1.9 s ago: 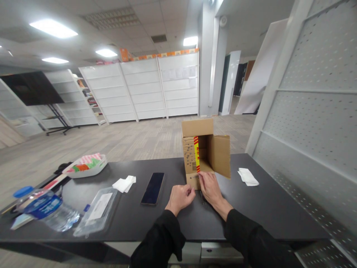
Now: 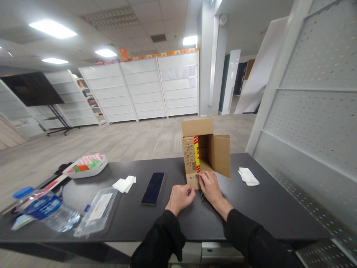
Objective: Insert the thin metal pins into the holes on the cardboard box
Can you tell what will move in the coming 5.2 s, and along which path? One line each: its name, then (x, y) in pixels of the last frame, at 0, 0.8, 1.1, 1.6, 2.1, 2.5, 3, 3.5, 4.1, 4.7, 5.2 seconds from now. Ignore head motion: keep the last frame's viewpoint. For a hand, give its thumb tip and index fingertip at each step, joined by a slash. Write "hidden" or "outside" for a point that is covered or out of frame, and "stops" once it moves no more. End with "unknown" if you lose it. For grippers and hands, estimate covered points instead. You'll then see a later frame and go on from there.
right hand: (201, 178)/(197, 176) (201, 178)/(197, 176) (200, 178)/(197, 176) (201, 178)/(198, 178) (201, 178)/(198, 178) (202, 180)/(199, 180) (205, 192)/(201, 190) (204, 198)/(200, 195) (203, 203)/(199, 197) (204, 204)/(199, 197) (203, 201)/(199, 197)

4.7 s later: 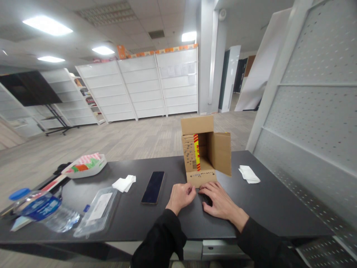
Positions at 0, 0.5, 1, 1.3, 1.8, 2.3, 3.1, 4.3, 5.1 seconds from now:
thin metal pin: hidden hidden hidden hidden (202, 187) (203, 182) (201, 174) stops
right hand: (205, 203)/(199, 196) (203, 200)/(200, 196) (204, 191)/(200, 192) (204, 189)/(201, 190) (204, 189)/(201, 189) (204, 185)/(201, 185) (203, 177)/(200, 176) stops

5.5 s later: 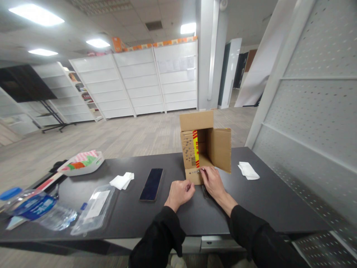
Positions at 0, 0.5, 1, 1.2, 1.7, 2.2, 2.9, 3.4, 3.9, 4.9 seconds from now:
right hand: (202, 171)/(200, 170) (202, 172)/(199, 171) (202, 172)/(199, 171) (203, 172)/(200, 170) (204, 171)/(201, 168) (203, 171)/(200, 168) (203, 173)/(196, 167) (202, 173)/(200, 173) (202, 174)/(199, 172) (205, 193)/(201, 189)

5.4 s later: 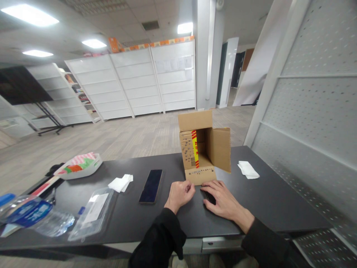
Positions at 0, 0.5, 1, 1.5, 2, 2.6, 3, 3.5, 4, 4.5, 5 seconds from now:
thin metal pin: hidden hidden hidden hidden hidden hidden (204, 185) (203, 170) stops
right hand: (206, 200)/(200, 191) (207, 201)/(200, 190) (207, 199)/(200, 190) (209, 199)/(200, 190) (206, 196)/(200, 190) (206, 187)/(201, 186) (206, 187)/(201, 186) (206, 173)/(202, 170) stops

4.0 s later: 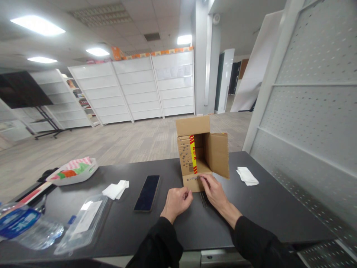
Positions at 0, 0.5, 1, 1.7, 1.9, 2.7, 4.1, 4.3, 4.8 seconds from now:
right hand: (203, 180)/(198, 177) (203, 179)/(199, 177) (204, 178)/(200, 177) (201, 178)/(197, 177) (201, 178)/(197, 177) (203, 179)/(199, 173) (206, 206)/(200, 198) (206, 207)/(199, 199) (205, 206)/(200, 201)

